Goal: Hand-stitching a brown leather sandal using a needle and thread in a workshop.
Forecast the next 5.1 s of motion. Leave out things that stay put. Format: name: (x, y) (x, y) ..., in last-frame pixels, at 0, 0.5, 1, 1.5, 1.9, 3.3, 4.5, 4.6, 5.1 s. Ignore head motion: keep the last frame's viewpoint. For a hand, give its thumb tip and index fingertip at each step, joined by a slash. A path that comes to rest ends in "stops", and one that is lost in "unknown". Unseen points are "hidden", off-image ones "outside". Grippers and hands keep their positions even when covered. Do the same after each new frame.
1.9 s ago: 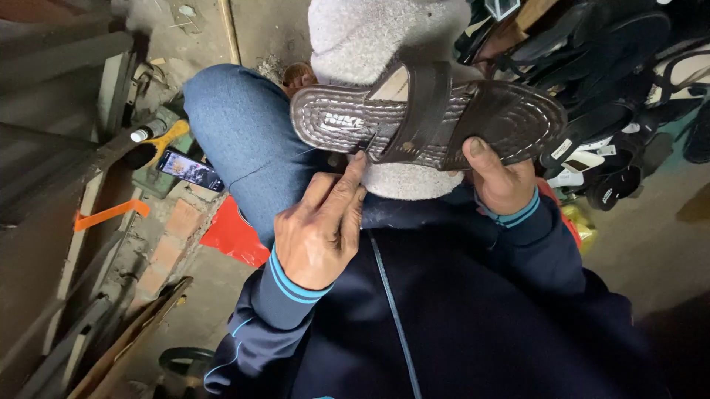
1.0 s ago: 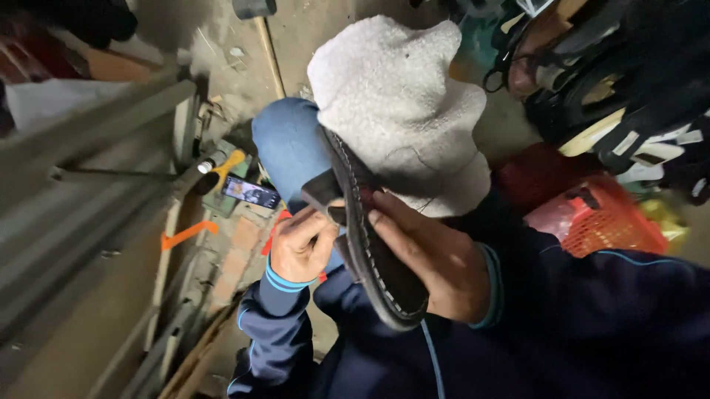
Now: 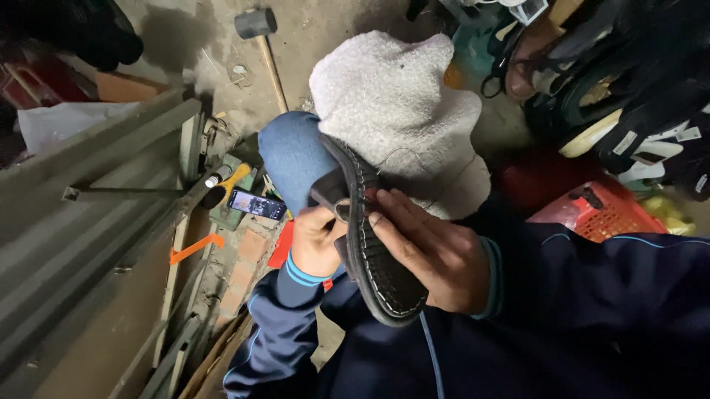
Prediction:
brown leather sandal: (364, 231) (356, 240) (369, 235) (379, 230) (385, 223) (391, 233) (383, 236) (384, 240) (418, 209)
stitching awl needle: hidden hidden hidden (357, 220) (359, 212) (303, 257) (345, 243) (363, 227) (369, 280)
thin dark thread: (413, 173) (413, 189) (395, 197) (382, 204) (392, 203) (345, 222) (312, 215) (312, 211) (301, 228)
left hand: (354, 213)/(362, 212) (336, 233)/(332, 239) (348, 231)/(350, 207) (351, 215)/(356, 233) (356, 217)/(355, 181) (326, 256)/(301, 271) (357, 232)/(339, 209) (359, 224)/(364, 216) (375, 255)/(371, 280)
right hand: (400, 259)/(373, 219) (446, 162)/(472, 157) (404, 241)/(397, 239) (393, 201)/(384, 192) (412, 204)/(401, 192) (417, 239)/(396, 182) (424, 331)/(414, 242) (427, 306)/(421, 242) (488, 235)/(470, 219)

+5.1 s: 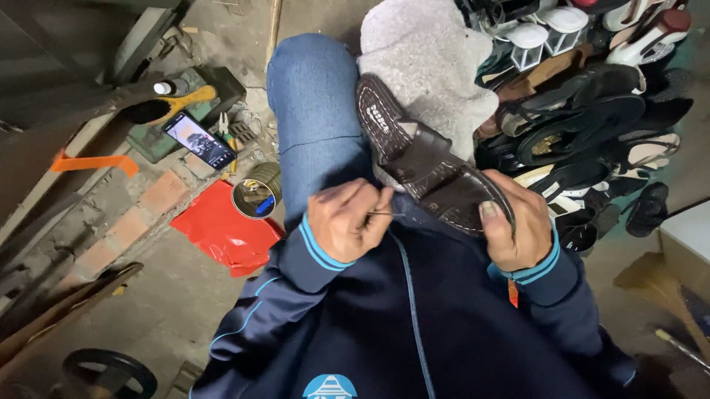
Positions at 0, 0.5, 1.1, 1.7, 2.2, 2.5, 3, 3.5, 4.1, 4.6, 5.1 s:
brown leather sandal: (433, 164) (438, 151) (429, 154) (400, 171) (400, 171) (400, 171) (404, 176) (459, 157) (466, 148) stops
stitching awl needle: (372, 215) (350, 200) (323, 182) (36, 267) (361, 184) (369, 182) (374, 191) (380, 177) (402, 151) (436, 158) (438, 157)
thin dark thread: (319, 140) (299, 144) (355, 164) (318, 184) hidden hidden hidden hidden (338, 156) stops
left hand: (388, 190)/(373, 216) (376, 131)/(383, 120) (310, 193)/(308, 198) (52, 247)/(74, 258) (366, 170)/(363, 136) (369, 174)/(374, 157) (367, 174)/(381, 175) (390, 176)/(399, 146) (391, 182)/(401, 156) (420, 185)/(437, 165) (423, 185)/(441, 164)
right hand: (488, 202)/(467, 192) (506, 178)/(504, 206) (479, 200)/(476, 205) (596, 123)/(605, 144) (416, 158)/(417, 154) (491, 169)/(477, 194) (492, 193)/(489, 204) (529, 173)/(519, 164) (530, 151)/(521, 147) (525, 157)/(522, 139) (525, 156)/(522, 139)

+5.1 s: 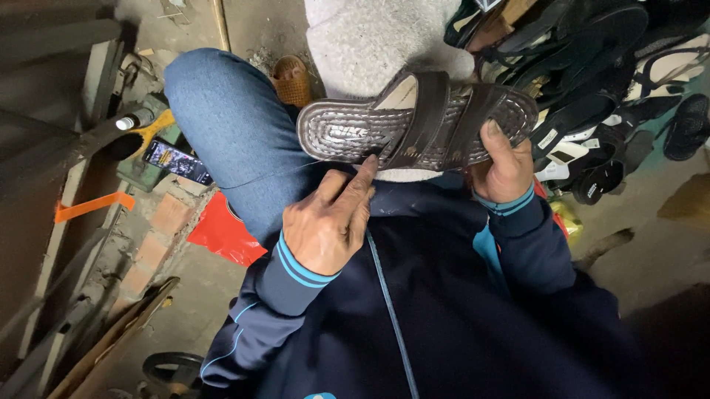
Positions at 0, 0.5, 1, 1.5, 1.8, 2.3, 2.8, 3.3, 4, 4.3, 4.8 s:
brown leather sandal: (417, 126) (419, 126) (421, 132) (338, 162) (331, 161) (341, 153) (340, 153) (358, 150) (354, 146) stops
stitching awl needle: (375, 155) (377, 155) (374, 155) (307, 164) (292, 163) (304, 161) (315, 158) (326, 156) (325, 153) (320, 156) (309, 162)
left hand: (366, 188)/(380, 163) (366, 188)/(380, 163) (360, 189)/(376, 160) (298, 174)/(309, 157) (293, 172)/(306, 171) (305, 156)/(319, 162) (311, 165)/(321, 170) (317, 162)/(336, 161) (324, 151)/(341, 138) (324, 157)/(343, 140) (325, 149)/(340, 142)
right hand: (490, 123)/(484, 104) (489, 124)/(482, 106) (468, 151)/(461, 133) (350, 207)/(358, 154) (350, 198)/(352, 143) (360, 190)/(359, 137) (373, 195)/(370, 136) (391, 185)/(387, 140) (389, 186)/(381, 135) (393, 185)/(377, 128) (384, 179)/(371, 125)

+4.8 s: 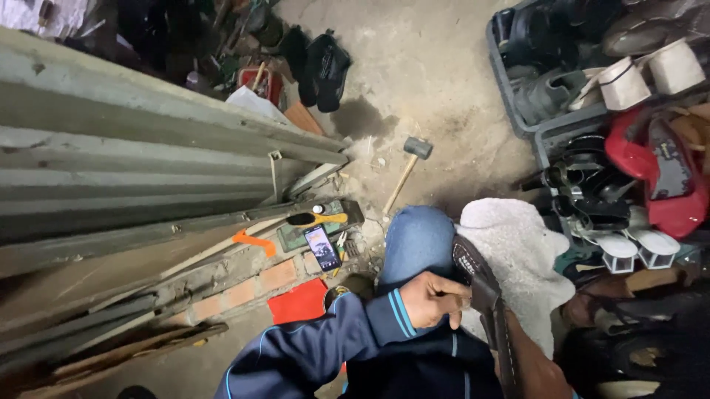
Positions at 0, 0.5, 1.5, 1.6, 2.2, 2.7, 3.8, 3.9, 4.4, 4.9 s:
brown leather sandal: (489, 305) (482, 310) (461, 322) (466, 327) (472, 325) (471, 327) (448, 321) (450, 322) (444, 322) (440, 321)
stitching awl needle: (453, 300) (446, 300) (435, 306) (438, 312) hidden hidden hidden hidden hidden hidden
left hand: (465, 298)/(476, 300) (459, 301)/(451, 315) (439, 309)/(447, 302) (449, 315)/(449, 316) (452, 316)/(460, 312) (452, 317)/(449, 314) (424, 310)/(433, 312) (435, 310)/(438, 310) (441, 306)/(439, 306) (431, 308)/(425, 310)
right hand: (494, 347)/(497, 301) (485, 355)/(497, 314) (508, 337)/(500, 329) (499, 324)/(495, 314) (493, 318)/(489, 299) (497, 330)/(495, 314) (492, 327)/(484, 315) (493, 326)/(483, 313) (502, 321)/(491, 308) (500, 325)/(492, 312)

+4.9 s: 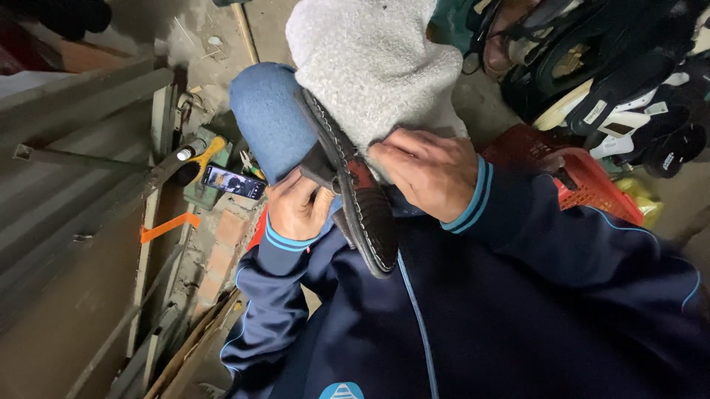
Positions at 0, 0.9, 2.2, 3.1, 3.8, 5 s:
brown leather sandal: (346, 186) (350, 184) (350, 185) (308, 188) (308, 181) (406, 116)
thin dark thread: hidden (368, 158) (365, 156) (366, 189) hidden hidden
left hand: (327, 181)/(326, 186) (335, 177)/(333, 182) (340, 173)/(332, 159) (281, 210)/(272, 217) (284, 231)/(279, 233) (322, 172)/(340, 194)
right hand: (384, 157)/(369, 150) (382, 161)/(368, 158) (388, 167)/(360, 163) (384, 193)/(376, 184) (296, 268)/(269, 255) (485, 110)/(521, 150)

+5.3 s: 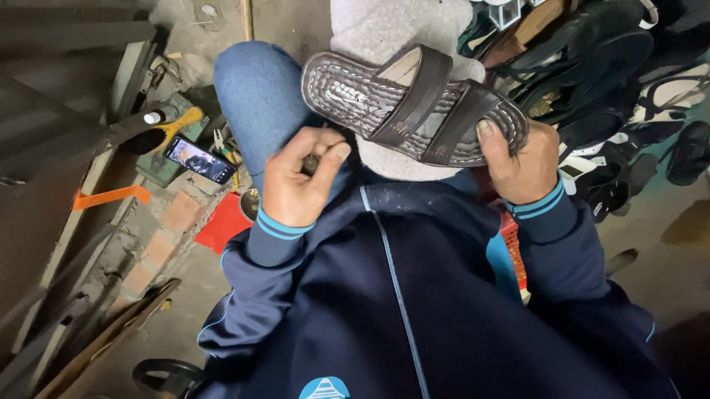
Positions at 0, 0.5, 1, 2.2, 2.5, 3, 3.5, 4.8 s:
brown leather sandal: (415, 110) (418, 110) (421, 108) (394, 111) (387, 123) (387, 123) (360, 147) (364, 143)
stitching awl needle: (312, 161) (378, 116) hidden (272, 195) (139, 247) (223, 207) (340, 178) (346, 179)
thin dark thread: hidden hidden hidden (332, 140) (287, 162) (293, 154) (276, 149) (276, 149)
left hand: (343, 145)/(343, 143) (377, 114)/(382, 111) (347, 102)/(355, 99) (306, 196)/(292, 204) (162, 228)/(167, 235) (231, 186)/(229, 172) (337, 167)/(351, 156) (354, 164)/(358, 145)
right hand: (489, 115)/(502, 153) (492, 120)/(492, 141) (495, 122)/(491, 133) (442, 148)/(471, 165) (419, 166)/(464, 183) (428, 159)/(468, 183) (414, 245)/(432, 195) (406, 258)/(402, 136)

